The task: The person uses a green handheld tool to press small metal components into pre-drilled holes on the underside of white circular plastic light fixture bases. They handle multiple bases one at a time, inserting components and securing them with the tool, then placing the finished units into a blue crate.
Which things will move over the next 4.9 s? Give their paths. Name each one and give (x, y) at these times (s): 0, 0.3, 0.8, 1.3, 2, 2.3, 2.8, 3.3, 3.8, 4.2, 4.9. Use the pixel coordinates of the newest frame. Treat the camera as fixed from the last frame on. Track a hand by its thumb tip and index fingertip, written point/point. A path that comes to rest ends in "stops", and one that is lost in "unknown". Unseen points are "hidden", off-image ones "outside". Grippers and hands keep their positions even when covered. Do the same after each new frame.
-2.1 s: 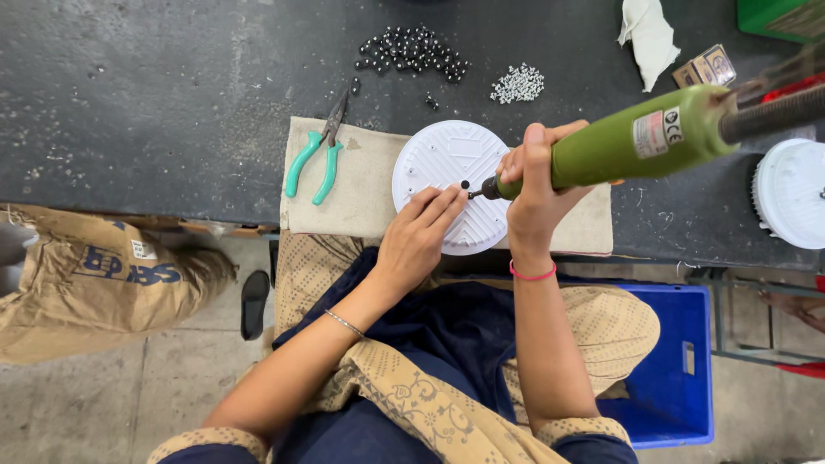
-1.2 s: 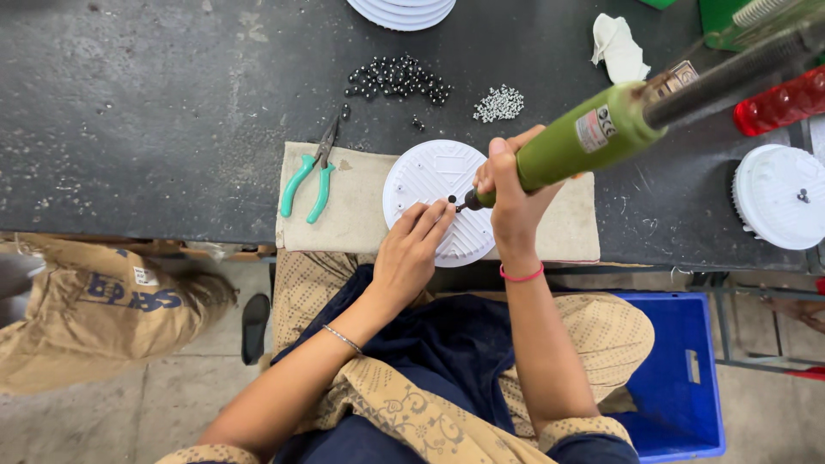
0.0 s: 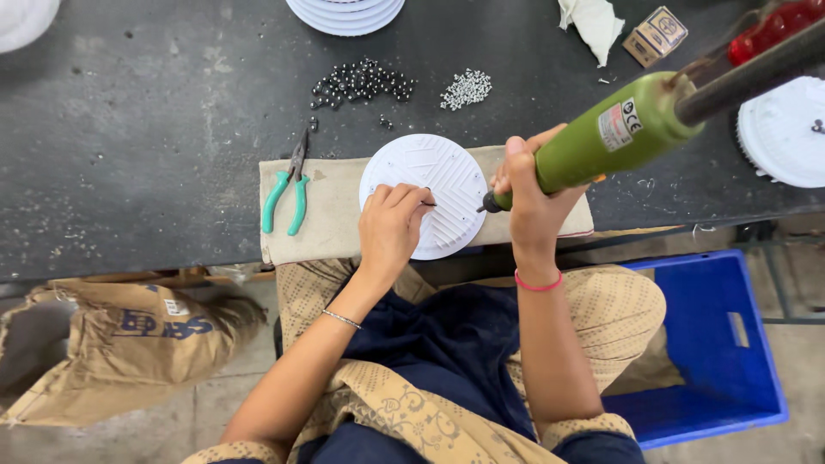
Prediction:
green electric screwdriver: (599, 142) (604, 157) (602, 164) (599, 172) (598, 180) (595, 182) (586, 168) (545, 122) (535, 126) (515, 131) (527, 133)
small black clip with screws: (429, 204) (414, 196) (410, 190) (414, 187) (428, 200) (429, 203) stops
left hand: (428, 206)/(429, 200) (411, 199)/(409, 191) (401, 187)/(407, 179) (407, 191)/(410, 183) (423, 210)/(425, 199) (404, 220)/(424, 199) (400, 242)/(428, 203) (407, 241)/(425, 204) stops
right hand: (511, 141)/(526, 157) (526, 154)/(541, 169) (526, 161)/(542, 173) (525, 169)/(538, 181) (525, 176)/(536, 189) (524, 181)/(533, 195) (504, 165)/(517, 177) (463, 127)/(475, 143) (457, 133)/(469, 144) (437, 143)/(445, 161) (449, 142)/(471, 146)

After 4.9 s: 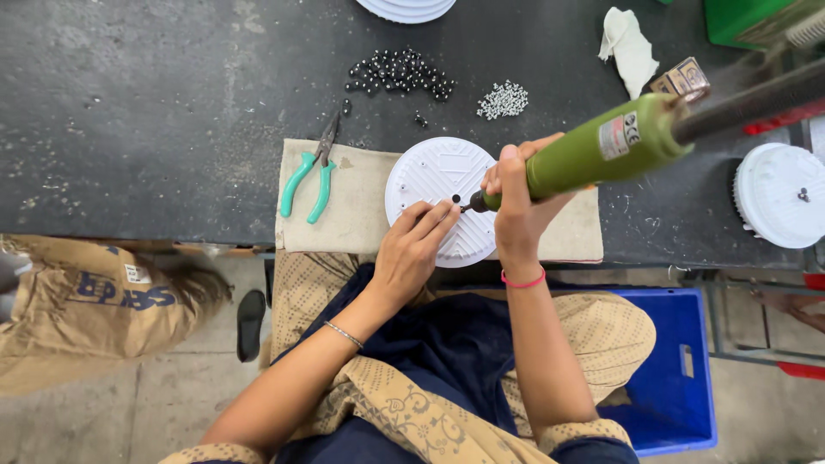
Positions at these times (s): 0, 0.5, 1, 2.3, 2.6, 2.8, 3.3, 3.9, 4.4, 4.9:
green electric screwdriver: (590, 152) (585, 147) (582, 139) (556, 162) (538, 152) (545, 148) (534, 150) (616, 185) (641, 198) (637, 203)
small black clip with screws: (462, 209) (462, 208) (462, 208) (447, 210) (435, 198) (432, 196) (431, 197) (458, 204) stops
left hand: (432, 239)/(453, 206) (435, 236)/(455, 205) (434, 234)/(455, 204) (427, 225)/(442, 203) (415, 208)/(427, 194) (411, 206)/(423, 192) (411, 206)/(421, 193) (445, 223)/(445, 191) (453, 252)/(438, 180) (453, 203)/(453, 193)
right hand: (506, 148)/(527, 156) (504, 148)/(526, 155) (506, 142)/(525, 149) (500, 170)/(505, 171) (502, 165)/(522, 141) (509, 162)/(527, 136) (500, 163)/(512, 149) (544, 188)/(552, 193) (572, 188)/(582, 202) (569, 194)/(578, 207)

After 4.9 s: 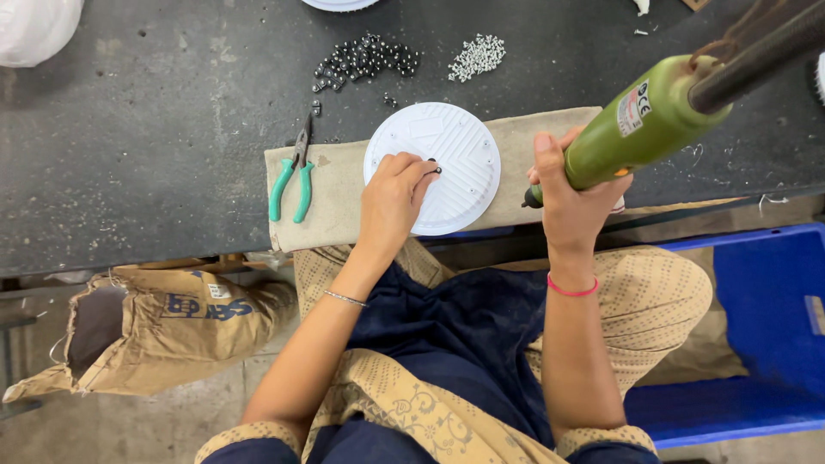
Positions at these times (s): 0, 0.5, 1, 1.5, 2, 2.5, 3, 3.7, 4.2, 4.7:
green electric screwdriver: (625, 129) (619, 130) (605, 124) (619, 132) (619, 135) (618, 133) (619, 134) (626, 128) (584, 76) (549, 58)
left hand: (435, 178)/(433, 167) (430, 177)/(431, 167) (429, 159)/(430, 157) (431, 173)/(434, 161) (433, 176)/(433, 164) (432, 170)/(433, 161) (435, 172)/(435, 165) (400, 192)/(434, 160) (418, 202)/(435, 163) (426, 201)/(435, 162)
right hand: (542, 138)/(558, 150) (534, 140)/(549, 151) (530, 129)/(547, 132) (536, 140)/(550, 151) (536, 144)/(554, 156) (537, 145)/(554, 153) (536, 145)/(552, 156) (537, 142)/(553, 153) (488, 87)/(509, 94) (469, 71)/(479, 86)

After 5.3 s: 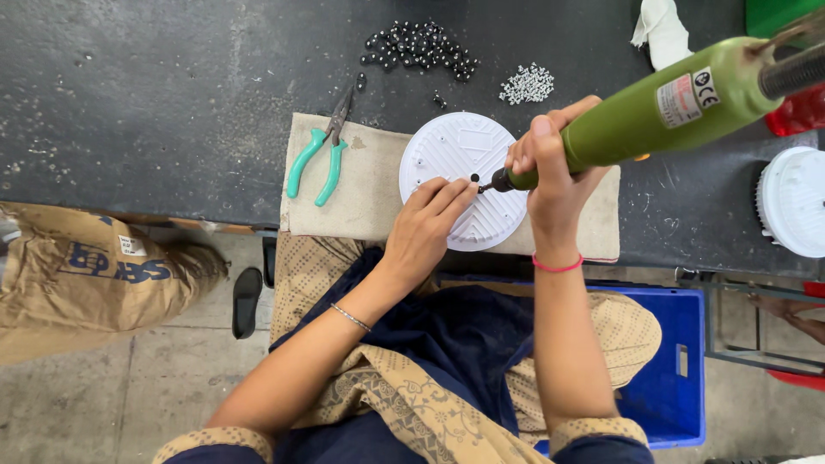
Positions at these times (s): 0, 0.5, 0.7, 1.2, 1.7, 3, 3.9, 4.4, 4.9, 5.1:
green electric screwdriver: (638, 119) (635, 127) (628, 128) (617, 128) (646, 125) (707, 226) (694, 235) (702, 200) (660, 137) (660, 134)
small black clip with screws: (480, 189) (480, 190) (480, 190) (480, 187) (479, 188) (450, 134) (409, 93) stops
left hand: (450, 216)/(471, 183) (451, 217)/(471, 183) (449, 218)/(471, 183) (448, 216)/(472, 181) (447, 216)/(472, 182) (446, 141)/(450, 131) (392, 112)/(400, 97) (399, 111)/(406, 100) stops
right hand: (542, 118)/(554, 129) (532, 129)/(547, 137) (526, 134)/(540, 141) (526, 130)/(540, 141) (541, 125)/(558, 135) (633, 205)/(646, 216) (619, 212)/(632, 226) (606, 174)/(611, 183) (560, 128)/(567, 140) (558, 128)/(565, 142)

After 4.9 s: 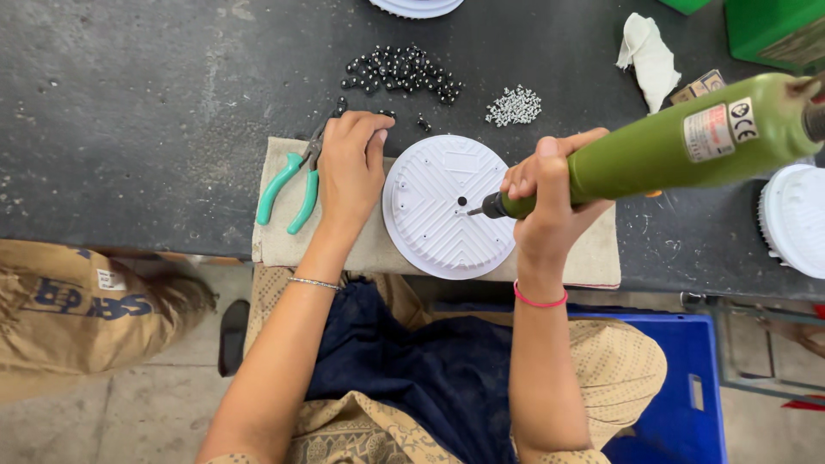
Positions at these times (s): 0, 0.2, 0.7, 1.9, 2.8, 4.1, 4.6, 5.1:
green electric screwdriver: (657, 152) (657, 149) (642, 161) (639, 147) (718, 185) (720, 244) (727, 248) (720, 252)
left hand: (381, 133)/(387, 123) (382, 134)/(388, 123) (387, 133)/(393, 121) (386, 138)/(393, 126) (383, 138)/(390, 127) (441, 99)/(444, 91) (451, 200)/(453, 188) (455, 215)/(460, 206)
right hand: (547, 145)/(556, 158) (545, 145)/(554, 160) (539, 146)/(547, 160) (533, 135)/(539, 151) (608, 177)/(628, 187) (640, 230)/(649, 246) (643, 230)/(656, 246) (638, 232)/(661, 244)

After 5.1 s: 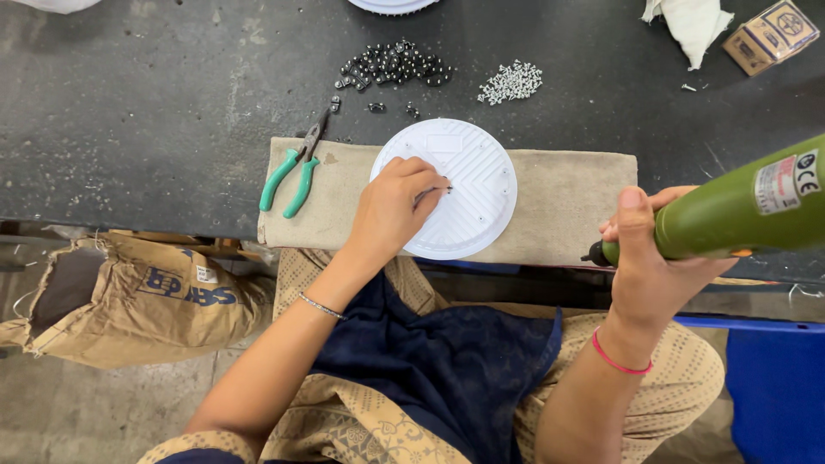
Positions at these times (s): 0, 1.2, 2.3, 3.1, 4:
green electric screwdriver: (735, 210) (619, 85) (579, 55) (559, 53) (566, 71)
left hand: (439, 194)/(444, 185) (427, 216)/(436, 181) (435, 226)/(438, 187) (434, 220)/(436, 186) (433, 218)/(437, 187)
right hand: (629, 194)/(660, 206) (496, 98)/(517, 111) (475, 81)/(486, 99) (454, 96)/(471, 105) (463, 107)/(482, 117)

